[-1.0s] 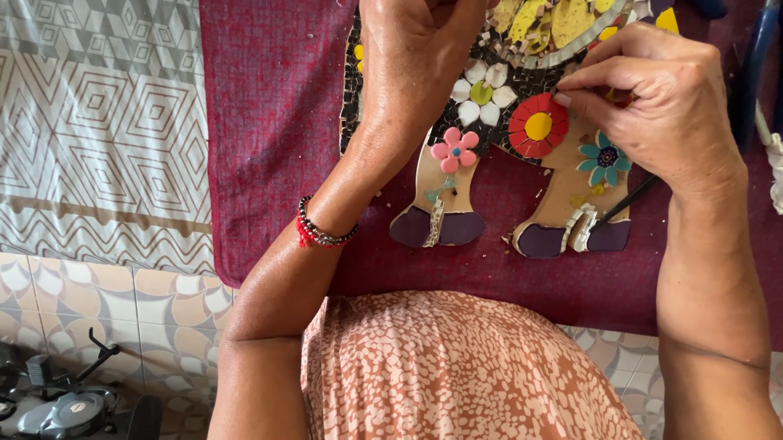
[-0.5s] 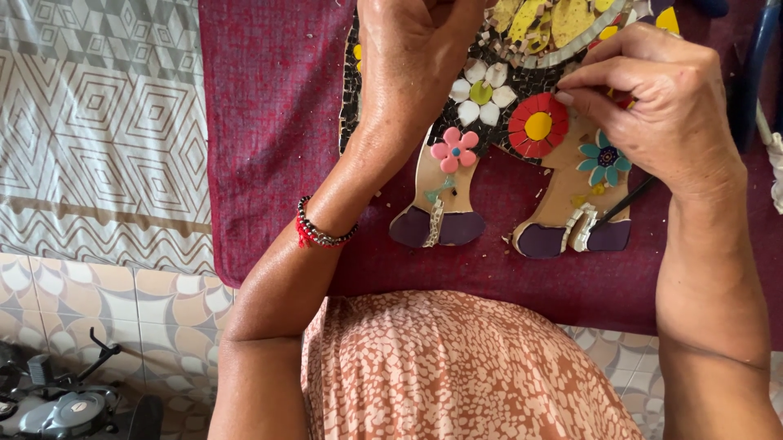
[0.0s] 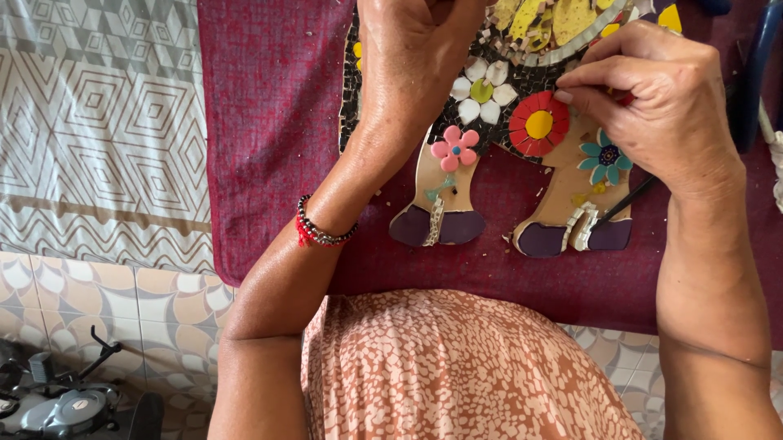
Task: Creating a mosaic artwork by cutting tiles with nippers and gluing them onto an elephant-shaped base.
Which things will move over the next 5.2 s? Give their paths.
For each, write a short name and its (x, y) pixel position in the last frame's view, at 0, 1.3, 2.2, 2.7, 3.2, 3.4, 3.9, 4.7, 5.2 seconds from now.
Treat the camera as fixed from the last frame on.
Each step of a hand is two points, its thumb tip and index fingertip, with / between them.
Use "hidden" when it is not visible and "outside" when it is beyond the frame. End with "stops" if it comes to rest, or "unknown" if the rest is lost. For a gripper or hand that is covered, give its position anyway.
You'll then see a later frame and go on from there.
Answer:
left hand: outside/(414, 25) outside/(411, 29) outside/(410, 33) outside/(410, 34) outside/(412, 36) outside/(416, 33) (491, 16)/(500, 19) (547, 83)/(615, 20) (570, 93)/(640, 57)
right hand: (551, 89)/(564, 79) (555, 96)/(566, 81) (552, 92)/(566, 94) (549, 92)/(571, 101) (546, 93)/(570, 105) (546, 91)/(568, 105) (581, 97)/(578, 84) (580, 110)/(562, 93) (582, 109)/(583, 103)

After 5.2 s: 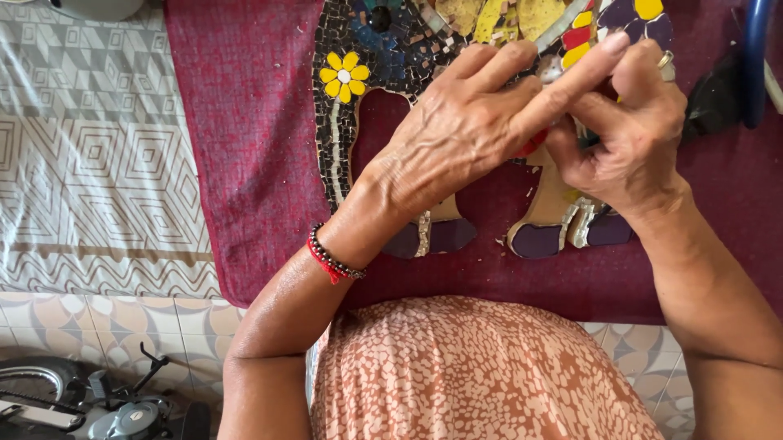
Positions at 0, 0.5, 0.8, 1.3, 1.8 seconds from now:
left hand: (545, 87)/(602, 49) (497, 66)/outside (491, 62)/outside (514, 82)/outside (520, 91)/(580, 19)
right hand: (559, 102)/(561, 95) (543, 105)/(539, 97) (569, 107)/(548, 89) (539, 104)/(536, 98) (576, 104)/(556, 96)

